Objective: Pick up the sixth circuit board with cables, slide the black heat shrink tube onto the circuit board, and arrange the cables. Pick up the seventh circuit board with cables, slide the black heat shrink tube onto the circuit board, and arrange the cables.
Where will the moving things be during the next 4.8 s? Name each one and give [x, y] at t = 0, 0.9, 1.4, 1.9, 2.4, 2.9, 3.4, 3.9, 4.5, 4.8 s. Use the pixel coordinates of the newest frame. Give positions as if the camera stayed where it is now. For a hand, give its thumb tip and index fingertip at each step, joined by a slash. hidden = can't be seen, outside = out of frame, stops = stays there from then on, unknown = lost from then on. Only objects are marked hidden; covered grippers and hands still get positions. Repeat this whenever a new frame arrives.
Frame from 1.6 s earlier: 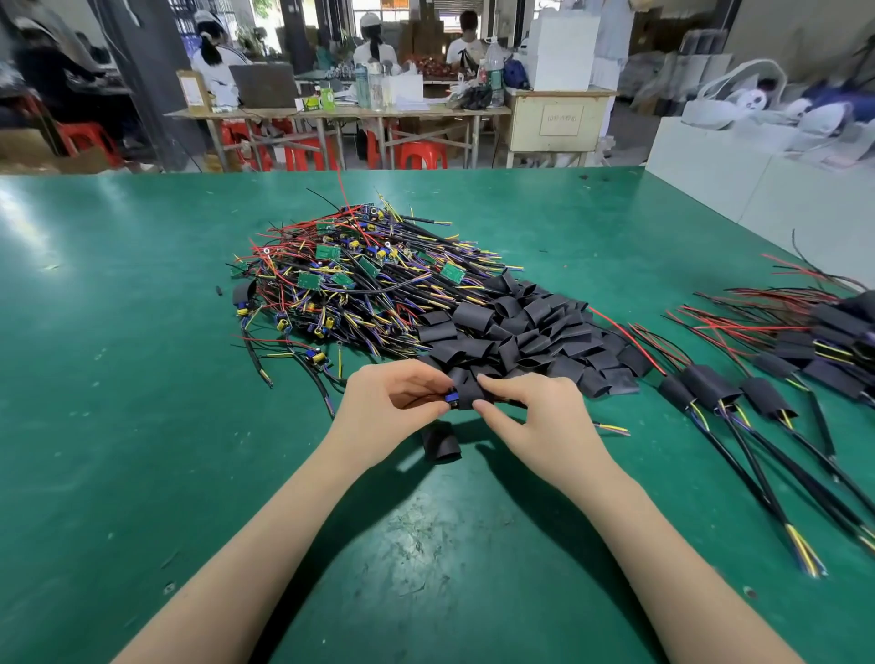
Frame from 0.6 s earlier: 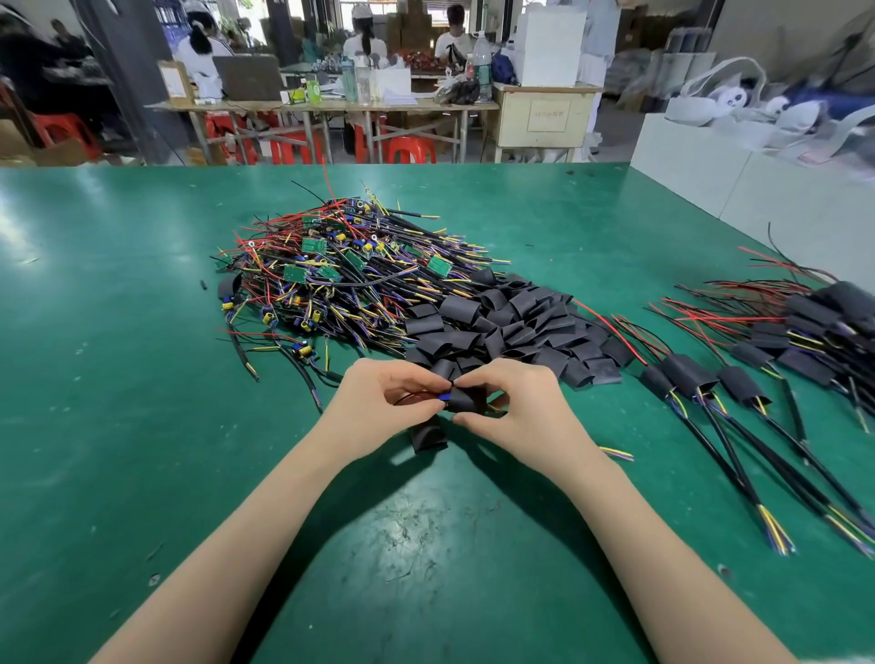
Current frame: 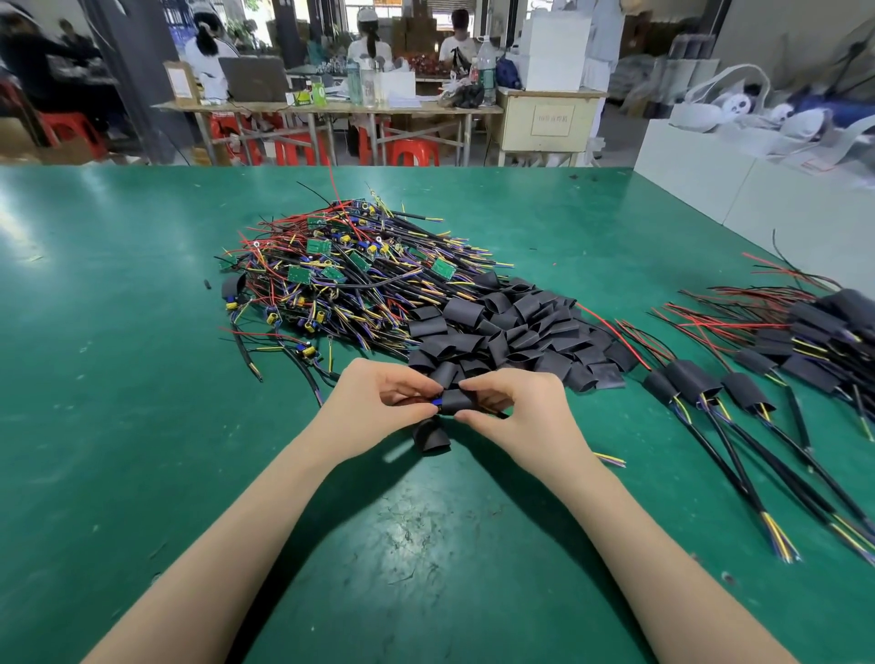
circuit board with cables: [446, 401] [457, 387] [625, 332] [652, 370] hidden hidden hidden [646, 388] stops
black heat shrink tube: [457, 401] [462, 385] [621, 329] [649, 369] hidden hidden hidden [645, 387] stops
circuit board with cables: [299, 275] [299, 275] [299, 275] [299, 275] [299, 275] [299, 269] [302, 283] [341, 304] [358, 353] [356, 365]
black heat shrink tube: hidden hidden hidden hidden [564, 384] [574, 392] [592, 355] [540, 358] [545, 359] [539, 355]
left hand: [429, 411]/[442, 390] [437, 392]/[437, 369] [423, 380]/[435, 364] [423, 382]/[437, 372] [347, 340]/[359, 316] [299, 283]/[302, 262] [313, 285]/[305, 274] [352, 310]/[365, 306] [388, 362]/[388, 364] [379, 375]/[387, 382]
right hand: [455, 415]/[459, 382] [458, 404]/[465, 391] [630, 323]/[635, 331] [645, 374]/[641, 364] [576, 389]/[568, 371] [565, 396]/[573, 380] [585, 362]/[600, 352] [536, 370]/[544, 355] [547, 369]/[543, 351] [543, 369]/[536, 349]

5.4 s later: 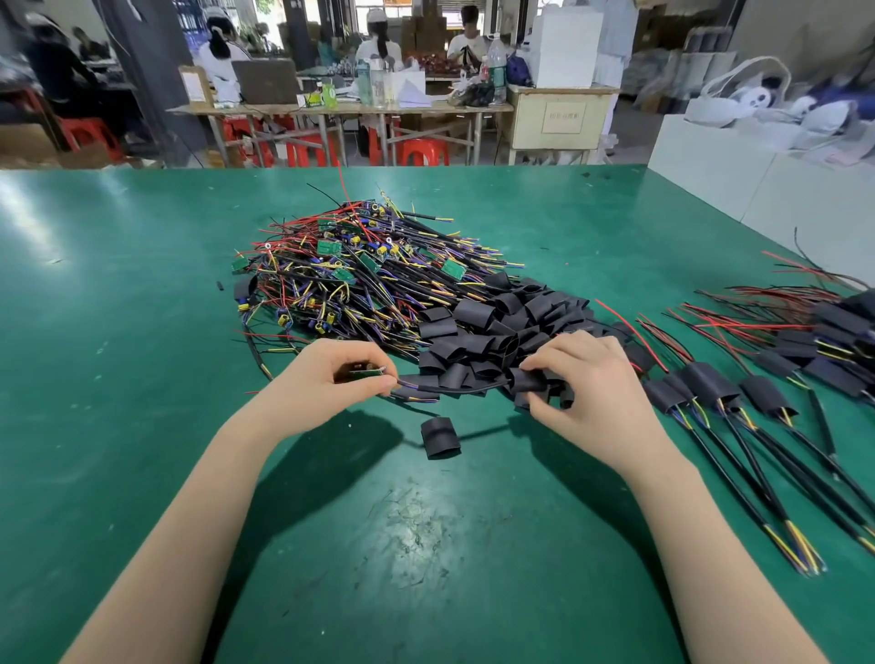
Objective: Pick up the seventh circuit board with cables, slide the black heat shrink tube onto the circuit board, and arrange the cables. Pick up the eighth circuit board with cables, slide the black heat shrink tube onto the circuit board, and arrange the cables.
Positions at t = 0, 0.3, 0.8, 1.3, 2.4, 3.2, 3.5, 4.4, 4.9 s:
circuit board with cables: [366, 372] [350, 349] [426, 379] [436, 392] [451, 407] [466, 409] [598, 360] hidden hidden
black heat shrink tube: [528, 381] [508, 397] [472, 394] [476, 394] [466, 405] [472, 411] [597, 360] hidden hidden
black heat shrink tube: hidden hidden hidden hidden hidden [575, 398] [575, 398] [572, 403] [544, 427]
left hand: [391, 382]/[394, 386] [378, 353]/[383, 360] [446, 380]/[462, 372] [442, 400]/[441, 391] [439, 421]/[443, 396] [445, 413]/[457, 389] [421, 373]/[433, 358] [361, 344]/[370, 323] [337, 287]/[335, 266]
right hand: [535, 398]/[529, 373] [516, 413]/[510, 390] [477, 410]/[475, 388] [482, 411]/[479, 385] [471, 413]/[467, 399] [461, 424]/[448, 375] [587, 368]/[598, 365] [559, 409]/[569, 395] [530, 423]/[539, 405]

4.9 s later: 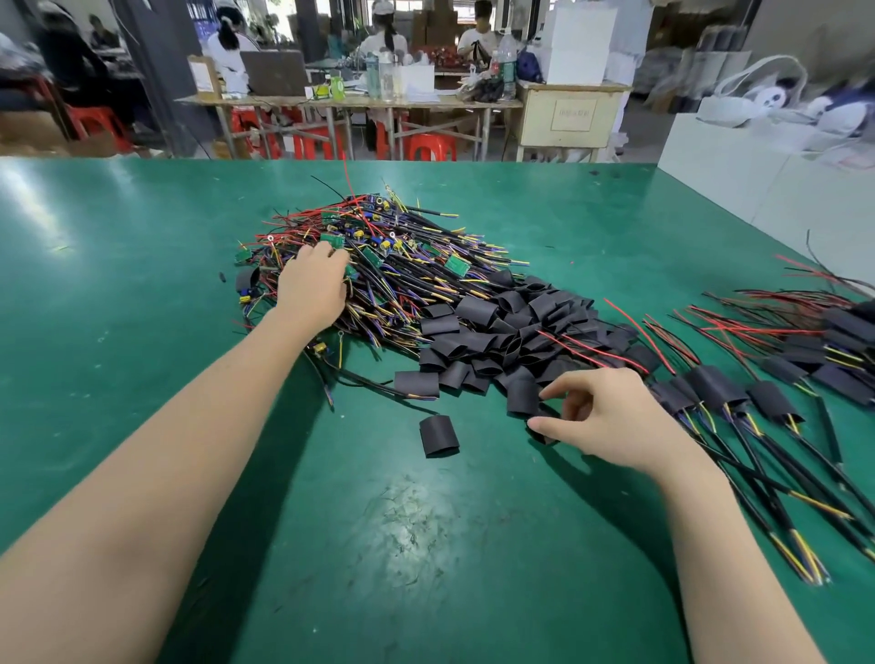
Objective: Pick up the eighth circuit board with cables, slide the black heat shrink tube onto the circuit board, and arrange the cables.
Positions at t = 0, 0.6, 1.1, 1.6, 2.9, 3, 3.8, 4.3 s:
circuit board with cables: hidden hidden [369, 260] [381, 313] [285, 308] [278, 292] [342, 331] [369, 348]
black heat shrink tube: [543, 427] [537, 426] [536, 424] [537, 425] [536, 387] [535, 375] [524, 373] [534, 385]
left hand: [338, 280]/[337, 260] [351, 272]/[367, 249] [359, 266]/[382, 250] [388, 340]/[387, 333] [279, 304]/[293, 305] [274, 288]/[285, 289] [340, 329]/[355, 334] [369, 344]/[378, 352]
right hand: [529, 422]/[539, 405] [539, 423]/[534, 416] [542, 434]/[527, 416] [540, 441]/[525, 415] [529, 403]/[537, 385] [532, 398]/[536, 373] [530, 393]/[522, 364] [530, 404]/[528, 378]

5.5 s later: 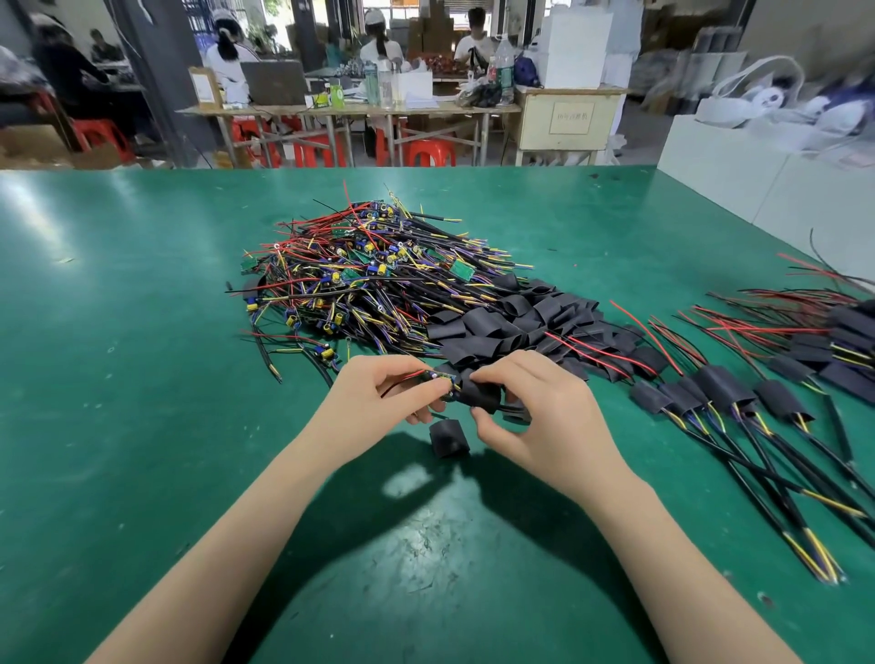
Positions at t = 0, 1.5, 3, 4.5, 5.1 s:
left hand: [441, 383]/[446, 391] [443, 384]/[447, 402] [434, 412]/[438, 403] [432, 381]/[441, 372] [435, 384]/[441, 371]
right hand: [483, 405]/[480, 381] [470, 412]/[467, 386] [474, 404]/[471, 389] [469, 403]/[464, 369] [470, 400]/[465, 365]

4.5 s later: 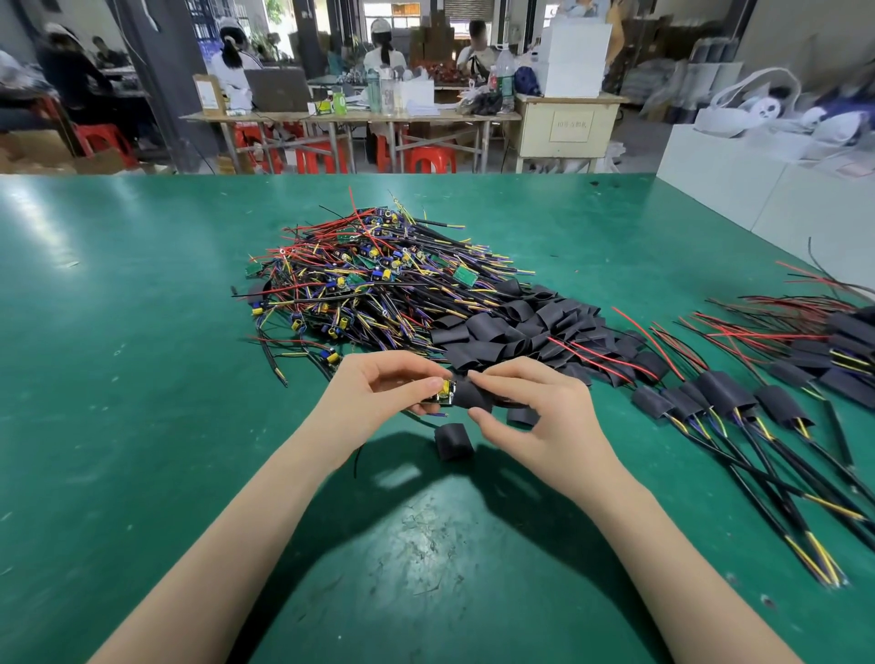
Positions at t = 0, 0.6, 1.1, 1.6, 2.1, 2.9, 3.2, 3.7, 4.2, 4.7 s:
circuit board with cables: [446, 392] [443, 391] [445, 397] [448, 400] [450, 396] [454, 394] [452, 392] [451, 394] [452, 389] [466, 397]
left hand: [438, 385]/[447, 376] [441, 388]/[447, 375] [443, 392]/[450, 383] [440, 393]/[447, 390] [447, 389]/[445, 389] [452, 393]/[445, 382] [450, 395]/[444, 384] [443, 389]/[448, 376] [438, 390]/[447, 380] [448, 408]/[440, 397]
right hand: [474, 407]/[469, 373] [475, 404]/[471, 369] [473, 415]/[469, 377] [475, 423]/[466, 392] [474, 421]/[469, 383] [477, 420]/[468, 383] [473, 419]/[466, 385] [479, 412]/[472, 380] [471, 416]/[476, 365] [460, 426]/[459, 399]

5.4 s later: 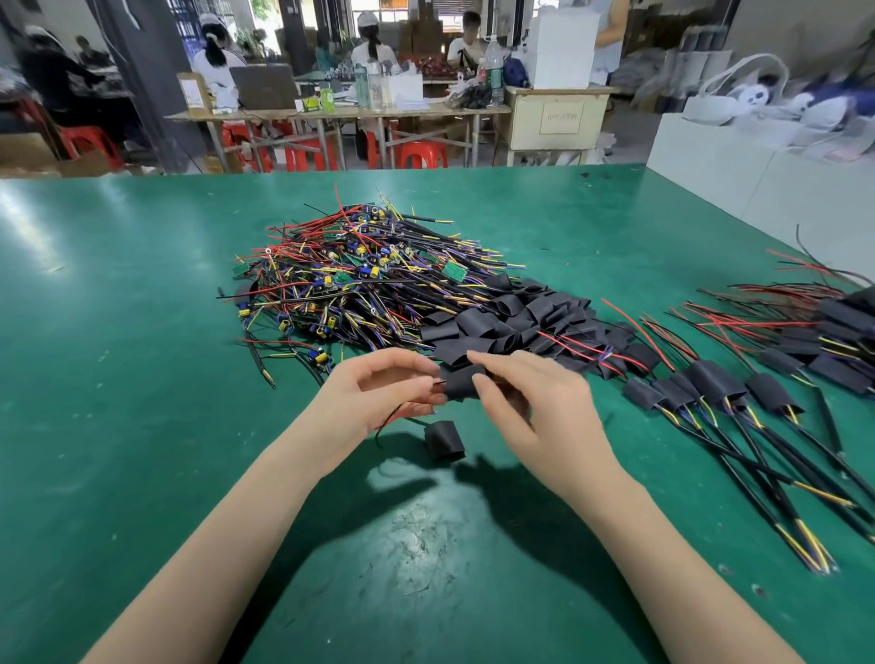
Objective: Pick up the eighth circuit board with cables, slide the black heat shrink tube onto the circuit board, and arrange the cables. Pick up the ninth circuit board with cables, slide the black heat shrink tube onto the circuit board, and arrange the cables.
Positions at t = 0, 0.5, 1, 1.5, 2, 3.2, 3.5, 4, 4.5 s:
circuit board with cables: [459, 383] [676, 326] [678, 384] stops
black heat shrink tube: [463, 382] [673, 324] [674, 382] stops
circuit board with cables: hidden hidden hidden hidden [352, 281] [316, 347] [333, 371] [345, 403] [359, 412]
black heat shrink tube: hidden [570, 381] [570, 381] [570, 381] [565, 368] [445, 437] [461, 414] [541, 355] [526, 371]
left hand: [425, 386]/[436, 372] [410, 370]/[422, 367] [409, 369]/[423, 369] [384, 362]/[392, 351] [365, 297]/[370, 271] [292, 298]/[296, 293] [327, 304]/[341, 302] [396, 343]/[413, 353] [418, 373]/[429, 387]
right hand: [480, 376]/[471, 354] [701, 306]/[695, 319] [666, 380]/[680, 373] [557, 385]/[587, 380] [558, 375]/[572, 362] [448, 454]/[448, 435] [463, 432]/[465, 412] [540, 368]/[543, 347] [531, 388]/[529, 362]

